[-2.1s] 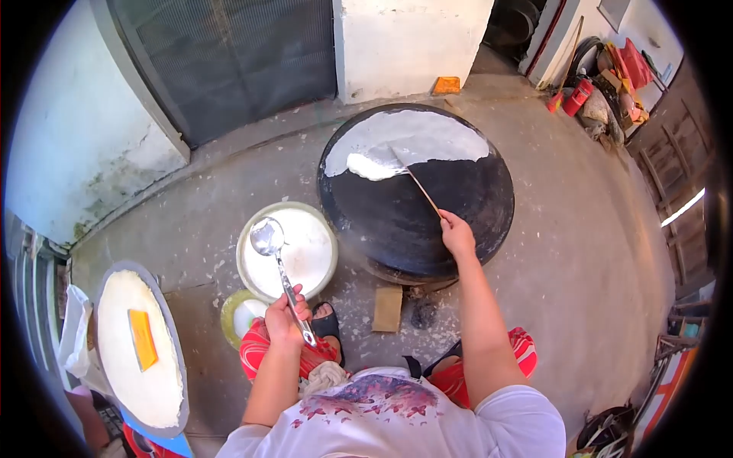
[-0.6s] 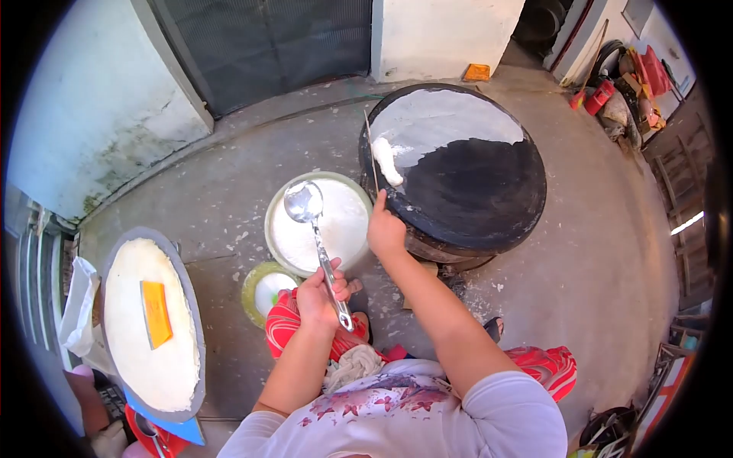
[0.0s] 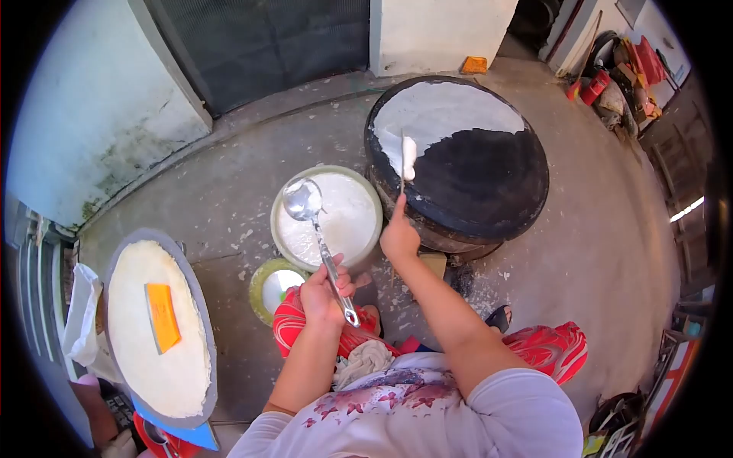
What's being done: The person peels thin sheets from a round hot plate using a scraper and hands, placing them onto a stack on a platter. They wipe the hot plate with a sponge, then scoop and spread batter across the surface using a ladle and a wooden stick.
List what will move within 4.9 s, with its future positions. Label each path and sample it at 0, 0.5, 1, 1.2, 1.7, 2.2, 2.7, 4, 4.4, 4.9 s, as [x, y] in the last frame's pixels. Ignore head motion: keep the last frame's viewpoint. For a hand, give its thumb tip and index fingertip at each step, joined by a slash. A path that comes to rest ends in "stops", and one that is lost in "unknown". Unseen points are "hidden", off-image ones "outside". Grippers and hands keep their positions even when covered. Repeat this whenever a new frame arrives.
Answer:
long flat wooden stick: [402, 189] [420, 219] [412, 225] [454, 235] [453, 235] [481, 247] [526, 225] [549, 185] [548, 168] [539, 145]
metal ladle: [323, 246] [324, 245] [328, 246] [330, 249] [329, 245] [336, 244] [348, 240] [374, 227] [383, 218] [386, 213]
left hand: [322, 263]/[339, 256] [325, 262]/[342, 255] [328, 261]/[343, 255] [329, 261]/[345, 255] [329, 259]/[344, 254] [335, 257]/[350, 252] [346, 253]/[361, 249] [369, 241]/[385, 235] [379, 233]/[393, 229] [381, 230]/[395, 224]
right hand: [394, 224]/[408, 197] [404, 263]/[425, 230] [410, 261]/[421, 229] [439, 276]/[457, 244] [456, 277]/[466, 245] [484, 272]/[486, 251] [529, 259]/[532, 239] [562, 211]/[557, 196] [560, 189]/[555, 175] [549, 165]/[546, 150]

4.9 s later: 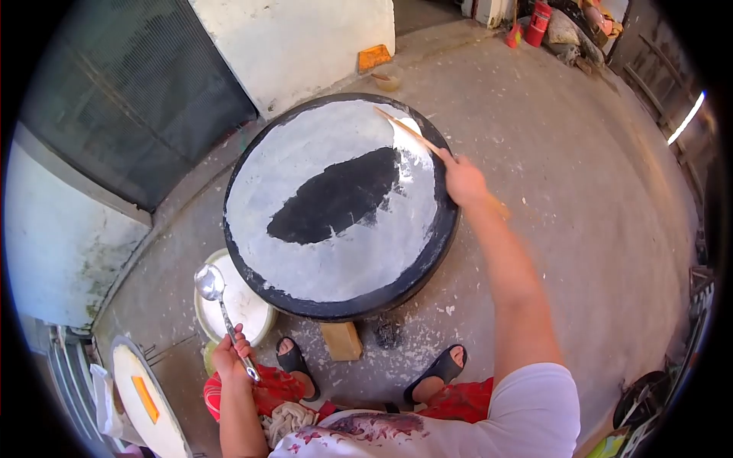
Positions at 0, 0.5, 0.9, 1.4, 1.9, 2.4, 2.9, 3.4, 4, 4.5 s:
long flat wooden stick: [432, 148] [427, 192] [384, 201] [381, 204] [341, 234] [313, 259] [308, 278] [359, 256] [343, 280] [433, 240]
metal ladle: [226, 317] [224, 321] [218, 332] [214, 336] [210, 338] [210, 339] [207, 340] [209, 339] [210, 336] [213, 335]
left hand: [226, 334]/[237, 325] [225, 336]/[236, 330] [220, 345]/[229, 338] [216, 348]/[226, 341] [215, 349]/[223, 344] [214, 351]/[222, 346] [212, 351]/[221, 346] [214, 350]/[222, 345] stops
right hand: [455, 170]/[445, 150] [440, 206]/[434, 199] [409, 226]/[404, 215] [395, 229]/[394, 219] [360, 254]/[356, 242] [341, 272]/[337, 262] [333, 307]/[323, 288] [379, 292]/[373, 268] [370, 321]/[361, 299] [439, 267]/[442, 251]

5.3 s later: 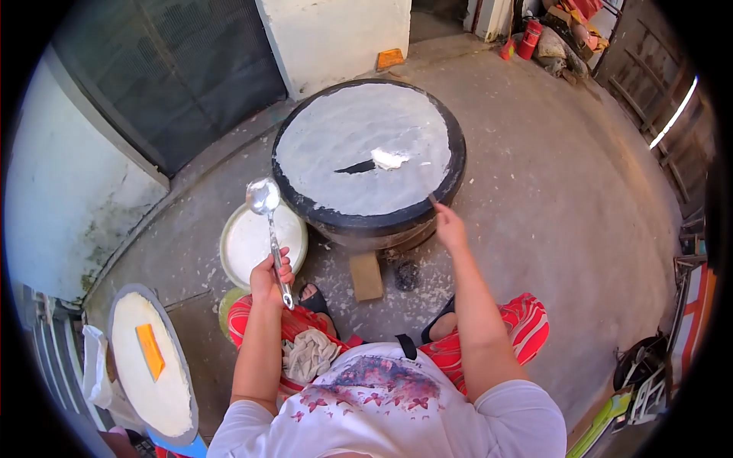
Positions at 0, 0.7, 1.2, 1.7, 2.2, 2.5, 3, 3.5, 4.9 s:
long flat wooden stick: [433, 200] [398, 210] [368, 218] [384, 207] [330, 280] [441, 212] [401, 220] [449, 174] [442, 186]
metal ladle: [273, 238] [298, 225] [321, 202] [293, 196] [230, 260] [253, 274] [256, 277] stops
left hand: [270, 253]/[285, 249] [290, 252]/[304, 252] [322, 224]/[331, 232] [281, 221]/[295, 207] [219, 267]/[236, 267] [241, 293]/[251, 295] [228, 217]/[232, 210] [296, 201]/[303, 197] [322, 204]/[330, 204]
right hand: [439, 214]/[436, 205] [406, 231]/[402, 222] [378, 241]/[377, 229] [382, 220]/[383, 212] [347, 288]/[347, 282] [435, 230]/[433, 224] [408, 252]/[411, 234] [458, 193]/[457, 187] [447, 197]/[445, 189]

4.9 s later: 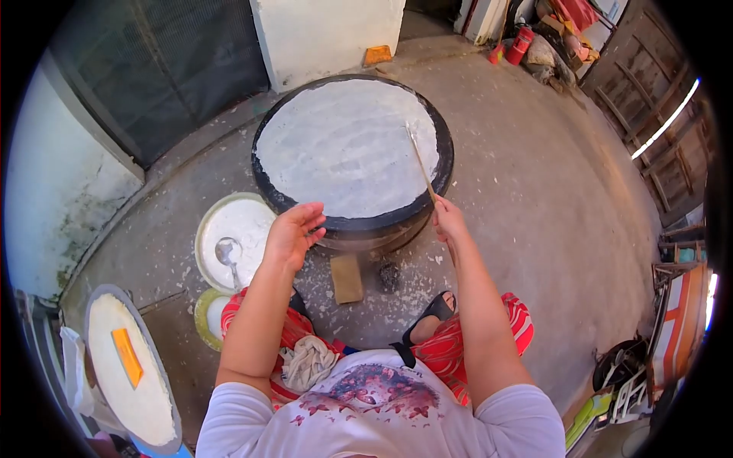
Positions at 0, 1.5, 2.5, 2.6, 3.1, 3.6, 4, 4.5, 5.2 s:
long flat wooden stick: [431, 189] [232, 293] [223, 301] [226, 303] [231, 307] [233, 306] [223, 306] [229, 285] [260, 237]
left hand: [310, 207]/[318, 206] [242, 346]/[244, 349] [230, 344]/[236, 347] [236, 345]/[243, 348] [245, 348]/[251, 349] [242, 342]/[249, 344] [246, 348]/[252, 350] [241, 346]/[246, 349] [135, 357]/[121, 364]
right hand: [436, 201]/[433, 193] [239, 288]/[240, 283] [239, 288]/[231, 293] [243, 297]/[232, 293] [246, 300]/[245, 295] [247, 298]/[257, 298] [237, 296]/[239, 291] [258, 280]/[252, 267] [307, 291]/[303, 279]

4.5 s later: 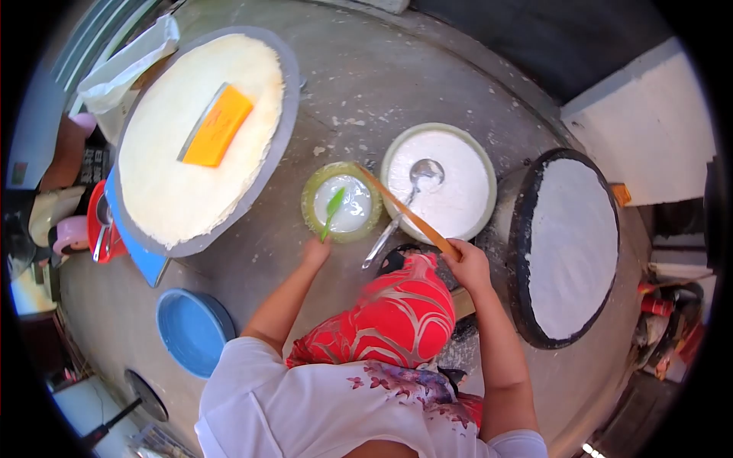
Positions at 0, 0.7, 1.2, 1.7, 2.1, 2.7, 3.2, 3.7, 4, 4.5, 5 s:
long flat wooden stick: [411, 216] [464, 214] stops
orange scraper with metal blade: [216, 126] [219, 118] [217, 110] [448, 217] [545, 331] [596, 328] [621, 274] [623, 217] [583, 150] [489, 316] [588, 326]
left hand: [328, 239]/[325, 242] [229, 145]/[199, 130] [205, 138]/[195, 143] [440, 290]/[475, 287] [490, 345]/[532, 331] [489, 317]/[498, 288] [526, 297]/[524, 269] [532, 282]/[522, 253] [528, 286]/[515, 257] [494, 312]/[483, 278] [454, 315]/[460, 292]
right hand: [446, 257]/[452, 240] [439, 289]/[445, 275] [447, 313]/[451, 303] [521, 352]/[559, 338] [556, 358]/[568, 351] [602, 330]/[610, 335] [626, 280]/[637, 279] [629, 228]/[638, 218] [600, 160]/[603, 142] [498, 311]/[498, 309] [590, 334]/[593, 334]

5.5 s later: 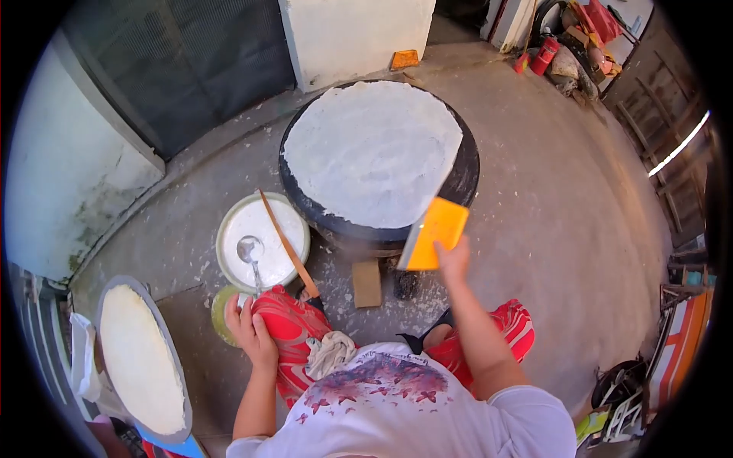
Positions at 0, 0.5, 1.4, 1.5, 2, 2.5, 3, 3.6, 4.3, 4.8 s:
orange scraper with metal blade: [434, 235] [397, 281] [435, 261] [436, 262] [430, 268] [427, 270] [424, 271] [425, 268] [423, 280] [421, 287]
beige patterned cloth: [330, 354] [333, 348] [304, 332] [333, 324] [490, 396] [452, 404] [270, 439] [586, 391] [377, 377] [344, 357]
left hand: [256, 318]/[250, 302] [319, 373]/[302, 348] [291, 430]/[274, 370] [266, 392]/[316, 360] outside outside outside unknown
right hand: [437, 242]/[451, 236] [409, 287]/[417, 269] [447, 272]/[451, 253] [448, 273]/[451, 254] [441, 277]/[444, 257] [440, 275]/[445, 256] [439, 277]/[444, 256] [441, 277]/[446, 255] [437, 288]/[440, 269] [436, 295]/[439, 275]

